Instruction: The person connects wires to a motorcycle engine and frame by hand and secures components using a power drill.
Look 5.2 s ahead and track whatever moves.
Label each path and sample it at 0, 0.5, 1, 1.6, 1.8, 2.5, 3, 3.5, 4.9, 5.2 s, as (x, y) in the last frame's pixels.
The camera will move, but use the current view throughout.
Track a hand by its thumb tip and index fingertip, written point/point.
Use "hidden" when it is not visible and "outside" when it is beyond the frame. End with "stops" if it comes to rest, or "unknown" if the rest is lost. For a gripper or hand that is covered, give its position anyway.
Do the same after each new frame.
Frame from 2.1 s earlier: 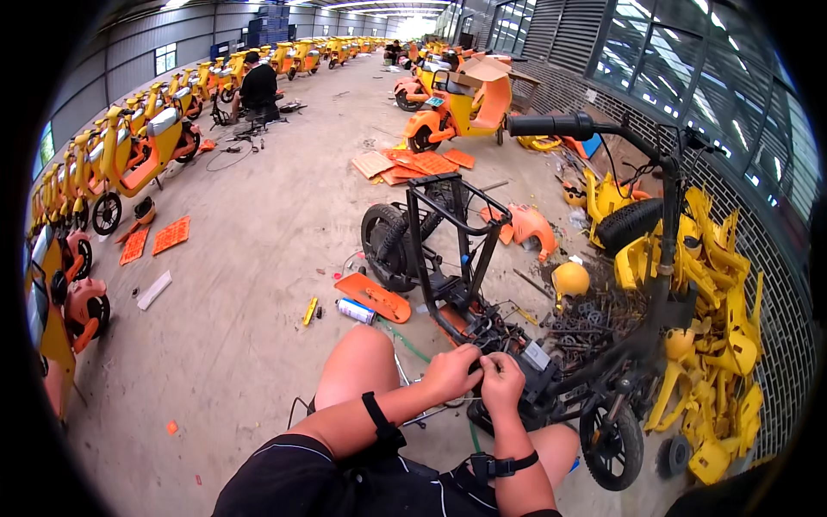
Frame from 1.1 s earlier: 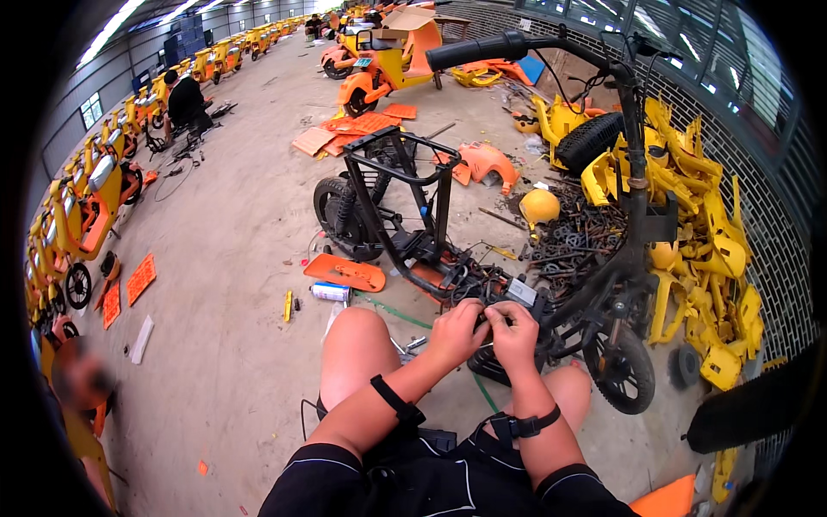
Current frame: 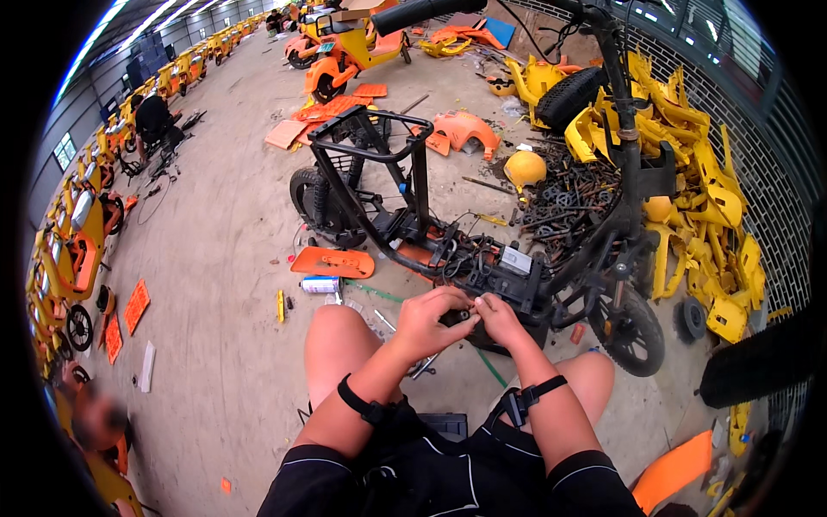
grey and black cordless drill: (457, 318) (437, 322) (460, 279) (408, 285) (410, 289) (420, 277) (418, 295) (442, 299) (437, 307) (431, 307)
left hand: (473, 320)/(462, 308) (430, 281)/(431, 264) (477, 318)/(471, 298) (432, 294)/(425, 274) (435, 303)/(431, 292) (442, 292)/(435, 284) (441, 308)/(437, 294) (463, 320)/(457, 293) (460, 326)/(454, 302) (454, 326)/(448, 304)
right hand: (476, 298)/(476, 308) (471, 307)/(471, 323) (469, 300)/(452, 299) (499, 280)/(492, 294) (503, 280)/(495, 293) (490, 271)/(481, 279) (492, 263)/(480, 266) (497, 266)/(489, 264) (492, 276)/(484, 269) (486, 276)/(477, 270)

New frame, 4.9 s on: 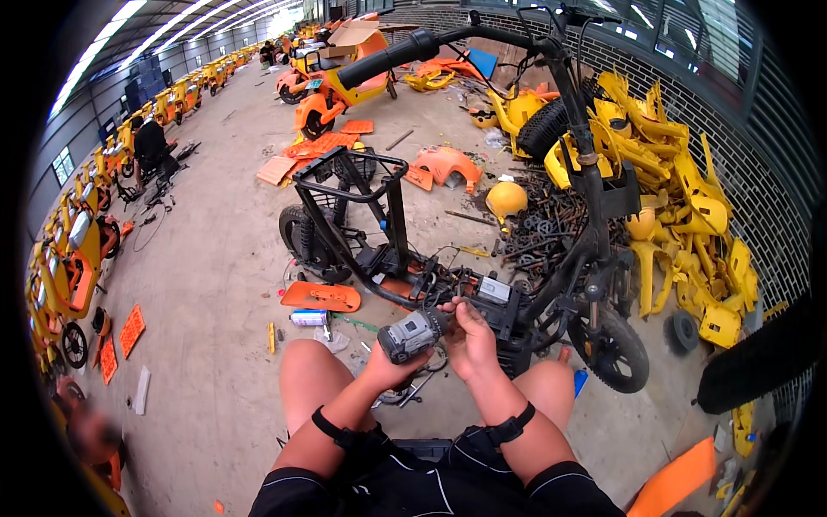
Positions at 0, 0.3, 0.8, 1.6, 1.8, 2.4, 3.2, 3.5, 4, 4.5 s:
grey and black cordless drill: (412, 336) (407, 336) (415, 343) (433, 333) (435, 332) (438, 328) (436, 328) (430, 332) stops
left hand: (434, 353)/(428, 330) (429, 353)/(423, 333) (432, 357)/(426, 336) (454, 349)/(447, 327) (457, 348)/(449, 326) (459, 343)/(450, 322) (458, 344)/(450, 324) (454, 346)/(446, 325) stops
right hand: (463, 305)/(455, 299) (457, 306)/(448, 300) (460, 308)/(449, 310) (473, 305)/(479, 292) (476, 303)/(486, 290) (478, 301)/(488, 292) (474, 303)/(477, 297) (476, 302)/(470, 298) (476, 304)/(471, 306) (483, 299)/(477, 303)

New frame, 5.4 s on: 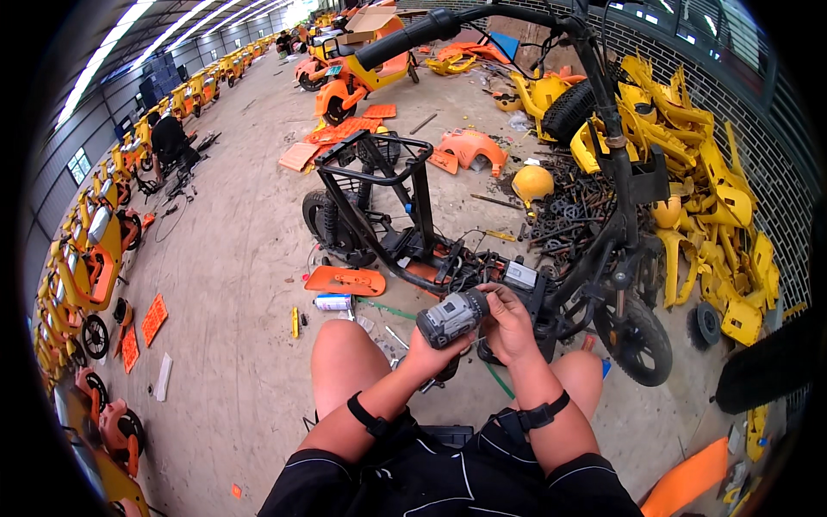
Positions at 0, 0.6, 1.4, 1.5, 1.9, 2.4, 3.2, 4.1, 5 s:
grey and black cordless drill: (451, 319) (455, 317) (462, 320) (462, 321) (467, 319) (458, 341) (455, 332) (469, 342) (462, 380)
left hand: (474, 337)/(466, 315) (477, 334)/(468, 312) (481, 340)/(475, 317) (481, 340)/(475, 317) (476, 346)/(481, 325) (472, 349)/(465, 309) (467, 332)/(461, 318) (468, 337)/(458, 326) (463, 364)/(468, 351)
right hand: (490, 294)/(482, 288) (496, 289)/(494, 282) (507, 292)/(506, 292) (508, 290)/(507, 291) (511, 291)/(513, 294) (461, 331)/(467, 326) (461, 326)/(466, 323) (511, 305)/(504, 304) (452, 398)/(454, 388)

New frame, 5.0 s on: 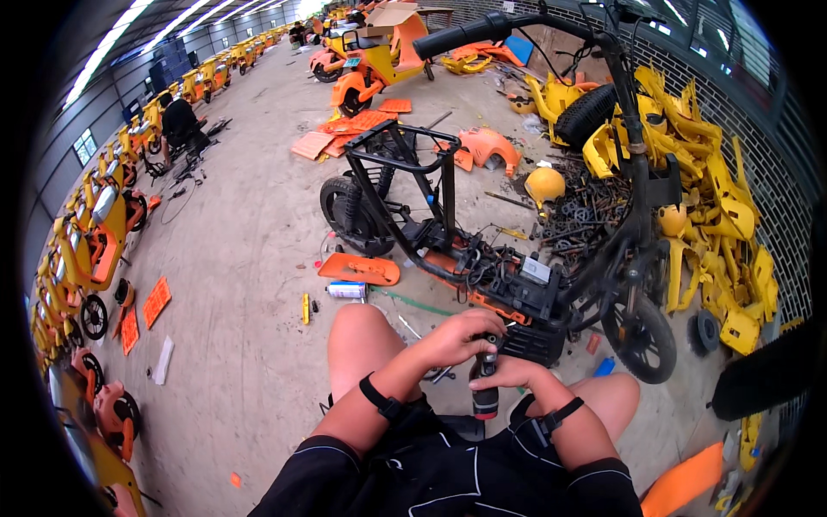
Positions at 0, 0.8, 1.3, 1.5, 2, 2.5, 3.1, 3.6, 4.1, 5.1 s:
grey and black cordless drill: (485, 366) (461, 313) (450, 326) (459, 330) (462, 339) (464, 339) (456, 333) (464, 335) (466, 325) (463, 332)
left hand: (489, 348)/(495, 335) (444, 286)/(440, 273) (426, 294)/(425, 284) (436, 301)/(433, 281) (436, 317)/(439, 299) (447, 320)/(444, 306) (451, 327)/(443, 317) (471, 339)/(463, 327) (473, 327)/(466, 318) (470, 332)/(464, 321)
right hand: (471, 384)/(472, 376) (447, 333)/(452, 335) (438, 343)/(442, 345) (447, 345)/(451, 348) (453, 359)/(460, 361) (456, 360)/(465, 358) (487, 304)/(480, 295) (474, 310)/(470, 298) (471, 316)/(473, 305) (467, 326)/(470, 316)

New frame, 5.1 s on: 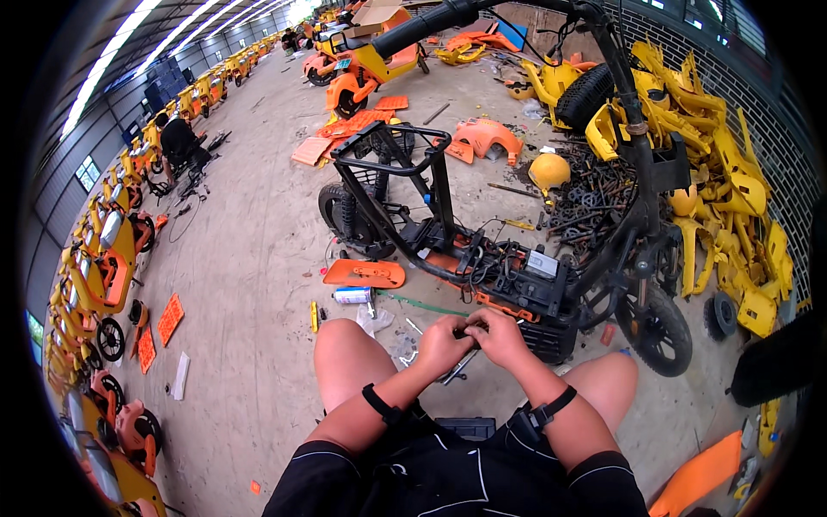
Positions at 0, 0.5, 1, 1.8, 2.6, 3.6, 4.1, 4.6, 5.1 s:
grey and black cordless drill: (465, 337) (465, 332) (464, 332) (470, 339) (451, 348) (457, 350) (455, 349) (454, 351) (459, 340)
left hand: (472, 336)/(466, 325) (472, 331)/(465, 322) (472, 330)/(465, 322) (477, 340)/(470, 329) (447, 332)/(441, 327) (449, 326)/(442, 323) (450, 334)/(449, 327) (453, 338)/(453, 328) (449, 333)/(447, 321)
right hand: (468, 331)/(471, 320) (470, 324)/(475, 320) (467, 325)/(475, 323) (471, 359)/(471, 329) (470, 365)/(468, 350) (477, 378)/(479, 366) (473, 373)/(475, 363) (471, 374)/(473, 361) (456, 333)/(457, 312)

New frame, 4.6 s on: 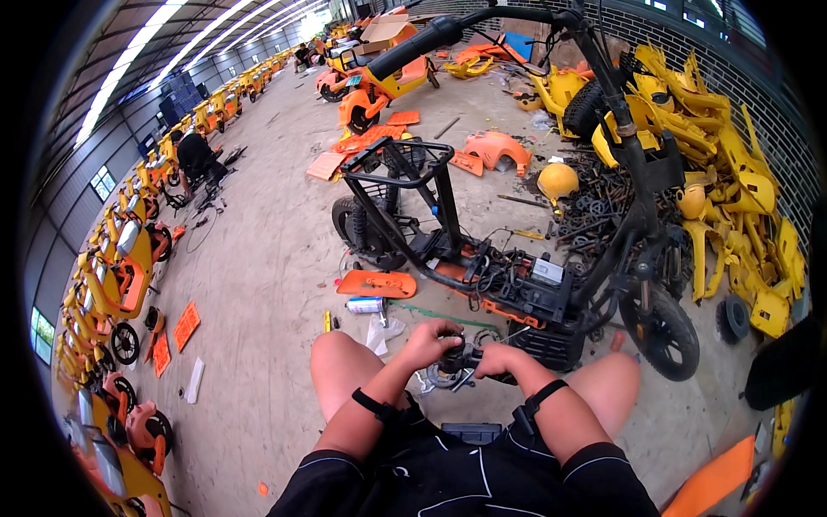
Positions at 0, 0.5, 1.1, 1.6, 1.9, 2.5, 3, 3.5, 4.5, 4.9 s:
grey and black cordless drill: (460, 355) (464, 344) (459, 341) (462, 339) (465, 336) (471, 339) (479, 341) (483, 358) (459, 317) (419, 314)
left hand: (459, 342)/(459, 332) (455, 337)/(453, 326) (452, 333)/(453, 322) (460, 334)/(455, 323) (463, 334)/(458, 325) (467, 335)/(460, 324) (471, 341)/(467, 329) (471, 347)/(473, 333) (472, 319)/(466, 318) (439, 313)/(429, 312)
right hand: (477, 378)/(480, 366) (461, 337)/(462, 317) (455, 331)/(459, 326) (461, 325)/(468, 321) (464, 323)/(471, 320) (510, 295)/(508, 300) (484, 355)/(489, 326) (477, 374)/(482, 362) (456, 353)/(474, 327) (485, 337)/(481, 314)

